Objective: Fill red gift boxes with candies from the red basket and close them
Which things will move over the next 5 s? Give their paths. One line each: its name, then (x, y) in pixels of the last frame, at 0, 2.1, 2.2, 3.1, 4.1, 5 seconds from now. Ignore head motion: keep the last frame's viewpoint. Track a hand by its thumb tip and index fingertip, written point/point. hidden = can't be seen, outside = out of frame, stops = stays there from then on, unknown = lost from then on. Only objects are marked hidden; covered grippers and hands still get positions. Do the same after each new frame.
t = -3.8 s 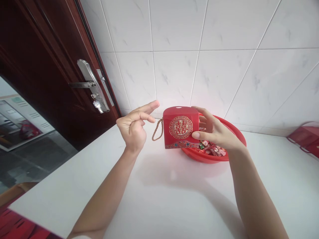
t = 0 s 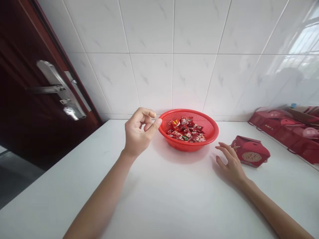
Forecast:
red gift box with red cord: hidden hidden hidden (56, 170) (179, 164) (173, 162)

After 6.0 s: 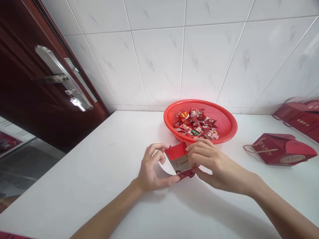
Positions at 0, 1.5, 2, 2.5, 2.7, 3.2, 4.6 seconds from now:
red gift box with red cord: (178, 162) (182, 165) (188, 174) (192, 187) (187, 175) (179, 162) (182, 164)
left hand: (179, 174)/(161, 168) (175, 169)/(174, 142) (182, 182)/(179, 146) (187, 196)/(189, 162) (183, 184)/(181, 150) (174, 167)/(170, 139) (177, 170)/(173, 141)
right hand: (194, 165)/(196, 174) (202, 172)/(192, 182) (203, 185)/(193, 178) (214, 207)/(204, 210) (214, 201)/(202, 197) (201, 184)/(197, 187) (220, 190)/(205, 178)

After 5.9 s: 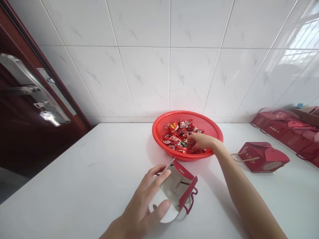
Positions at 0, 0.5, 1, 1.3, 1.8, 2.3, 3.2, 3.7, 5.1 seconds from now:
dark red candy with white lettering: hidden (188, 134) (190, 126) (190, 125) (193, 125) (193, 124) (193, 125) (193, 123) (196, 122)
left hand: (164, 198)/(169, 172) (151, 157)/(158, 149) (183, 155)/(182, 151) (182, 157)/(179, 151) (187, 139)/(185, 133) unknown
right hand: (194, 151)/(190, 148) (190, 139)/(190, 138) (192, 129)/(191, 129) (191, 129)/(191, 129) (195, 125)/(193, 124) (194, 127)/(190, 125) (188, 128)/(187, 124) (189, 126)/(190, 123) (189, 128)/(189, 119)

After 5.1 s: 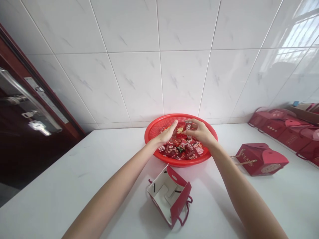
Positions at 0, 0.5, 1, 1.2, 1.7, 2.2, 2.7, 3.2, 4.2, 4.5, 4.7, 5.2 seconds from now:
dark red candy with white lettering: (190, 126) (195, 123) (198, 119) (200, 118) (201, 120) (203, 119) (203, 119) (195, 120) (186, 165) (190, 157) (191, 153) (188, 160)
red candy with gold lettering: (180, 129) (186, 125) (189, 121) (191, 121) (193, 120) (195, 119) (196, 120) (185, 125) (170, 180) (168, 166) (170, 162) (170, 170)
orange-red candy packet: hidden hidden hidden hidden hidden hidden (177, 135) (166, 128) (147, 147) (150, 147) (150, 147) (149, 184)
left hand: (180, 120)/(182, 132) (191, 145)/(187, 139) (183, 148)/(186, 142) (187, 132)/(184, 132) (186, 119)/(185, 117) (176, 145)/(178, 142) (184, 133)/(182, 130) (171, 126)/(167, 122) (155, 147)/(158, 137) (159, 150)/(162, 139) (162, 151)/(166, 142) (160, 175)/(155, 188)
right hand: (183, 132)/(183, 123) (188, 127)/(186, 127) (190, 124)/(191, 125) (190, 122)/(192, 122) (188, 122)/(190, 119) (192, 120)/(195, 120) (193, 120)/(194, 120) (183, 125)/(182, 123) (177, 182)/(171, 181) (173, 170)/(171, 169) (174, 163)/(174, 162) (174, 173)/(181, 173)

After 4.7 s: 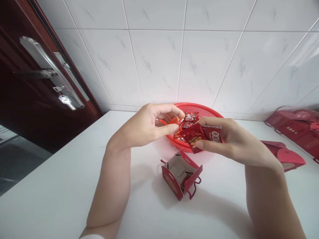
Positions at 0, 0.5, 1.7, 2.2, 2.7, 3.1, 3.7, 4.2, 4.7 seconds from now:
red gift box with red cord: (181, 175) (181, 175) (186, 173) (183, 170) stops
dark red candy with white lettering: (213, 134) (207, 141) (198, 138) (193, 143) (197, 132) (198, 133) (195, 121) stops
red candy with gold lettering: (194, 138) (191, 147) (190, 151) (186, 150) (179, 163) stops
orange-red candy packet: (172, 125) (170, 156) (165, 162) (166, 161) (175, 153) (186, 138) (180, 130) stops
left hand: (183, 130)/(187, 122) (179, 151)/(175, 160) (168, 157)/(171, 164) (168, 156)/(171, 163) (176, 145)/(183, 152) (190, 127)/(196, 125) (186, 118)/(186, 125) (185, 119)/(184, 127) (185, 122)/(187, 129)
right hand: (194, 142)/(194, 141) (192, 151)/(198, 151) (190, 150)/(200, 154) (188, 149)/(197, 153) (181, 136)/(187, 143) (191, 118)/(178, 116) (187, 133)/(187, 127) stops

